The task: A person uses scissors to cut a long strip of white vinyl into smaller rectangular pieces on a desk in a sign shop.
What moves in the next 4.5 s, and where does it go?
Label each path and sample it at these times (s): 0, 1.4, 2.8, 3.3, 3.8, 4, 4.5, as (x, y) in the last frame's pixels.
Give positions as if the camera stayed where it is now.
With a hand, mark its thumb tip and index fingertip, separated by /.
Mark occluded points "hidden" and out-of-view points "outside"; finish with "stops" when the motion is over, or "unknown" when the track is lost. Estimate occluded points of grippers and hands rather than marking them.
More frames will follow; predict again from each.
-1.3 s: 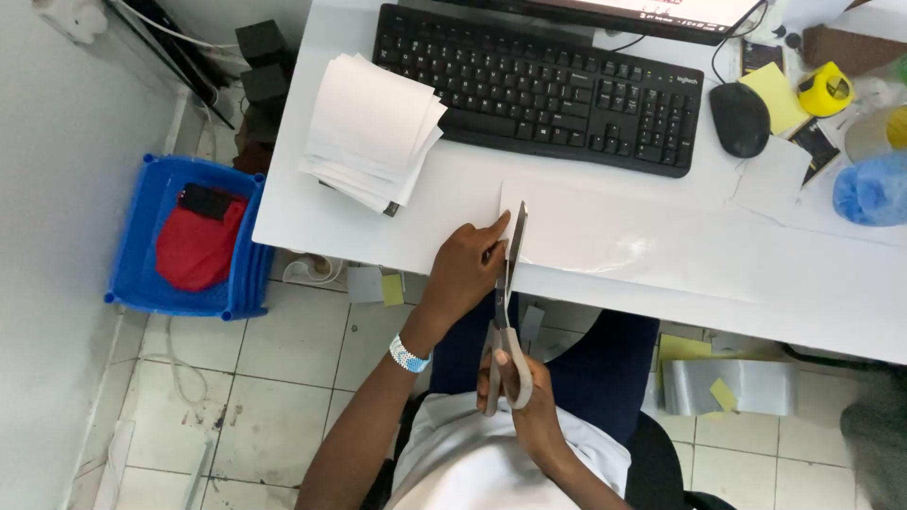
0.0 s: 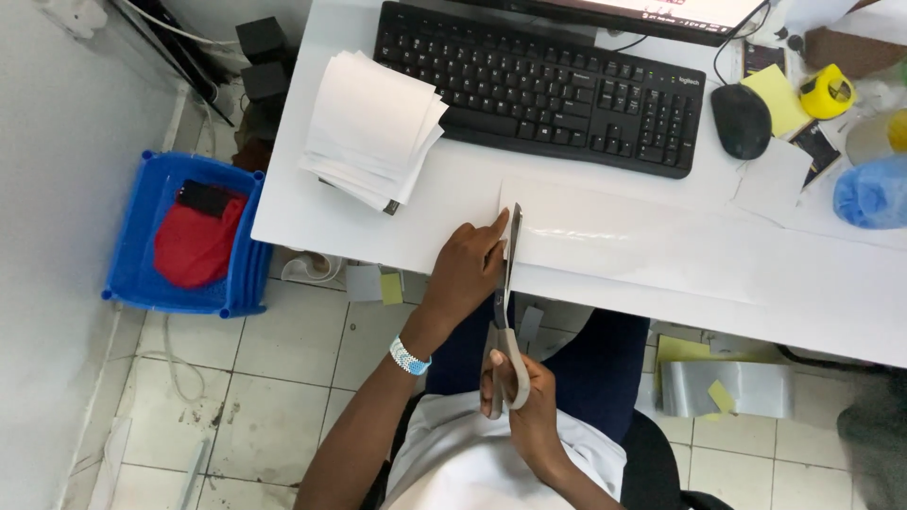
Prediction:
large grey-handled scissors: (503, 303) (505, 284) (521, 282) (522, 296) (514, 292) (513, 283) (515, 280)
left hand: (501, 248)/(506, 209) (500, 247)/(504, 209) (507, 242)/(497, 207) (549, 283)/(532, 273) (531, 308)/(536, 232) (497, 274)/(501, 239) (505, 300)/(506, 281)
right hand: (492, 351)/(491, 384) (498, 327)/(488, 356) (534, 322)/(519, 348) (509, 326)/(507, 355) (502, 335)/(501, 365) (518, 332)/(504, 354) (527, 322)/(511, 349)

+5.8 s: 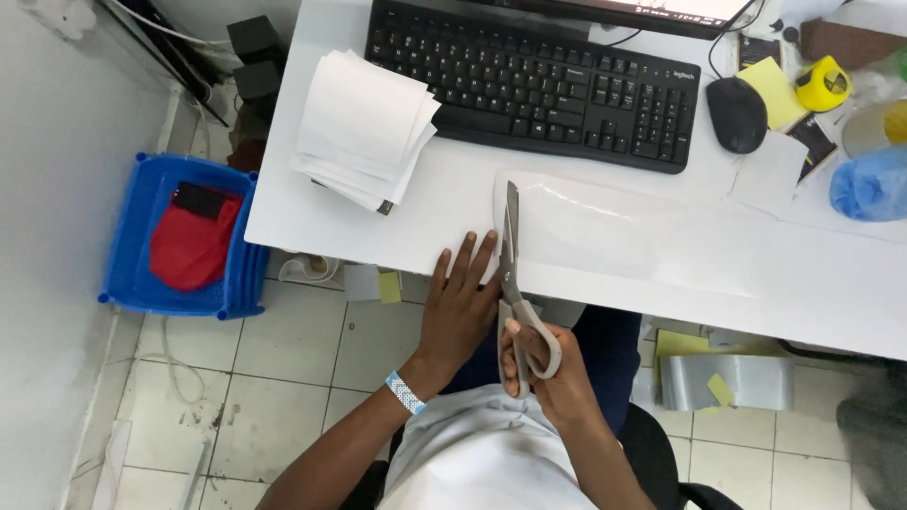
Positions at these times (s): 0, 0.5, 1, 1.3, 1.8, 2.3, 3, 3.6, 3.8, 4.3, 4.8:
large grey-handled scissors: (510, 279) (508, 279) (506, 282) (504, 281) (503, 280) (504, 281) (515, 282) (515, 283) (520, 281) (531, 286) (523, 301)
long white vinyl strip: (680, 242) (679, 242) (678, 242) (677, 242) (677, 242) (678, 245) (678, 245) (680, 245) (681, 244) (694, 253) (699, 258)
left hand: (496, 286)/(508, 261) (493, 289)/(508, 254) (495, 288)/(516, 249) (487, 290)/(515, 248) (504, 291)/(515, 249) (503, 289)/(517, 252) (511, 296)/(510, 263) (508, 291)/(510, 268) (505, 284)/(513, 261) (509, 228)/(491, 202) (500, 224)/(502, 207)
right hand: (511, 321)/(503, 350) (509, 324)/(504, 352) (496, 321)/(499, 356) (494, 321)/(494, 352) (495, 320)/(496, 353) (494, 319)/(497, 352) (527, 321)/(515, 347) (519, 323)/(514, 349) (532, 322)/(526, 351) (553, 318)/(539, 346) (536, 345)/(516, 369)

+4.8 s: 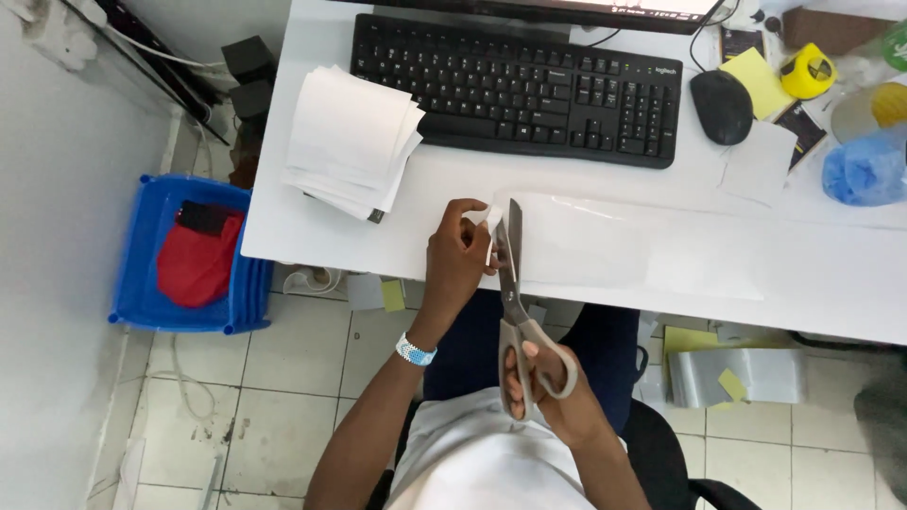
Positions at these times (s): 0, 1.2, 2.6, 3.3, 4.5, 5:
large grey-handled scissors: (512, 300) (517, 298) (512, 293) (510, 289) (507, 291) (505, 280)
thin white vinyl offcut: (492, 231) (492, 234) (484, 235) (474, 236) (471, 237) (480, 234)
left hand: (487, 225)/(488, 209) (489, 226)/(489, 217) (496, 229)/(486, 229) (494, 229)/(485, 230) (492, 232)/(486, 233) (493, 233)/(494, 231)
right hand: (525, 344)/(508, 369) (538, 339)/(514, 367) (527, 333)/(499, 362) (515, 332)/(498, 361) (511, 333)/(500, 363) (515, 326)/(498, 350)

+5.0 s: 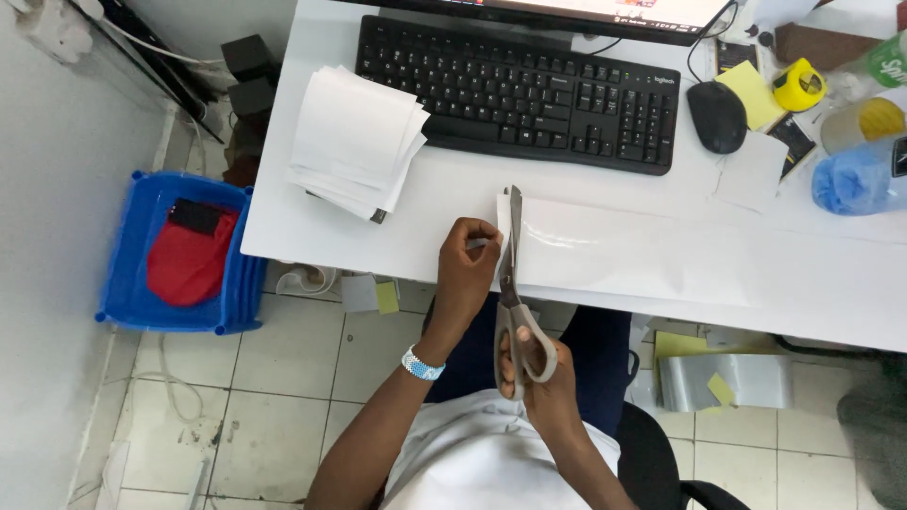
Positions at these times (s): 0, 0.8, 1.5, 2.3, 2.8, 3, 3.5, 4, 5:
large grey-handled scissors: (509, 283) (514, 285) (513, 269) (655, 355) (618, 324) (617, 345) (591, 386) (587, 350) (573, 320)
long white vinyl strip: (687, 256) (694, 258) (730, 271) (709, 264) (712, 269) (726, 254) (737, 254) stops
thin white vinyl offcut: (502, 235) (497, 237) (409, 273) stops
left hand: (496, 237)/(496, 235) (503, 235)/(497, 226) (613, 319)/(605, 275) (512, 289)/(507, 251) (504, 281)/(511, 269) (505, 271)/(536, 248) (529, 268)/(552, 245) (553, 272)/(563, 265) (564, 274)/(572, 265)
right hand: (519, 329)/(501, 353) (540, 324)/(513, 342) (554, 315)/(529, 332) (654, 422)/(635, 418) (599, 399)/(590, 368) (609, 409)/(585, 396) (608, 445)/(569, 433) (586, 389)/(567, 406) (574, 364)/(555, 379)

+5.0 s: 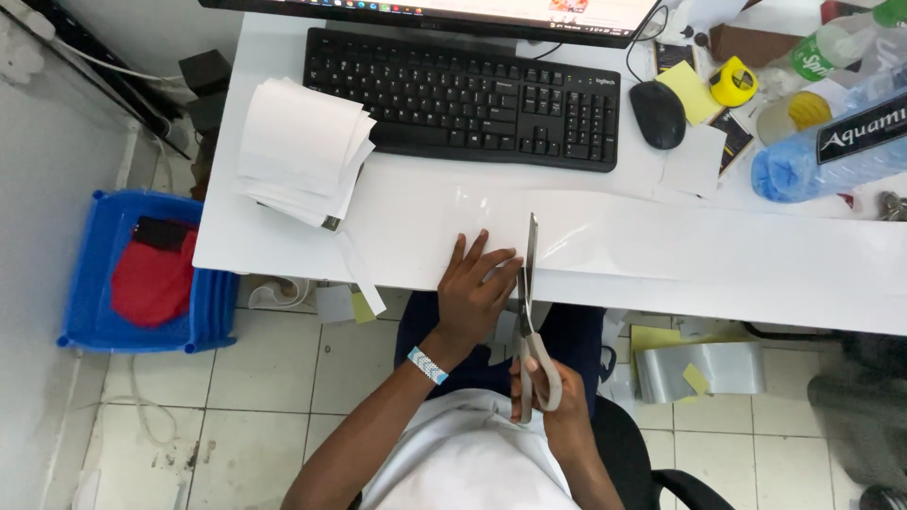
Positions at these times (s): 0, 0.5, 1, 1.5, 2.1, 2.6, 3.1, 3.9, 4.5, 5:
left hand: (515, 270)/(520, 260) (514, 269)/(520, 261) (515, 269)/(520, 262) (515, 267)/(520, 261) (514, 267)/(519, 262) (504, 261)/(516, 240) stops
right hand: (527, 357)/(512, 373) (528, 356)/(508, 371) (524, 358)/(512, 375) (523, 360)/(511, 377) (527, 362)/(516, 377) (527, 361)/(517, 377) (526, 345)/(512, 361) (523, 338)/(514, 354) stops

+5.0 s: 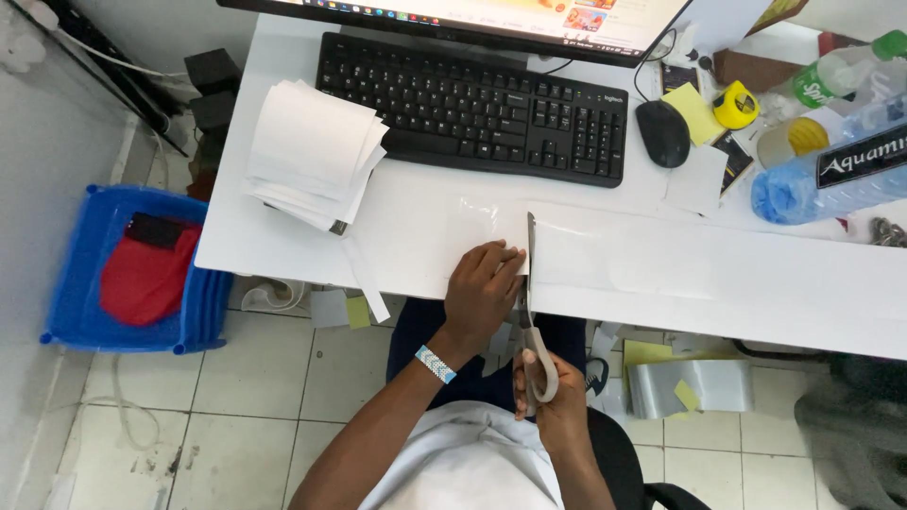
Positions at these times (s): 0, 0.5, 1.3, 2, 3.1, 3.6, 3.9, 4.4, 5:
large grey-handled scissors: (527, 313) (530, 293) (527, 289) (534, 286) (535, 285) (586, 294) (608, 308) (594, 370) (590, 392)
long white vinyl strip: (672, 259) (676, 262) (677, 262) (687, 263) (697, 262) (691, 256) (697, 261) (675, 257) (698, 267)
rectangular white vinyl piece: hidden hidden (482, 231) (494, 232) (480, 234) (451, 230) stops
left hand: (515, 266)/(524, 252) (517, 268)/(522, 256) (512, 277)/(524, 248) (515, 281)/(528, 244) (522, 281)/(522, 241) (527, 270)/(539, 224) (527, 273)/(556, 248) (522, 278)/(541, 250) (531, 278)/(553, 261)
right hand: (523, 352)/(516, 366) (530, 326)/(519, 349) (525, 321)/(514, 344) (535, 319)/(526, 340) (546, 314)/(531, 333) (600, 336)/(578, 352) (617, 348)/(598, 363) (601, 414)/(588, 429) (595, 438)/(582, 452)

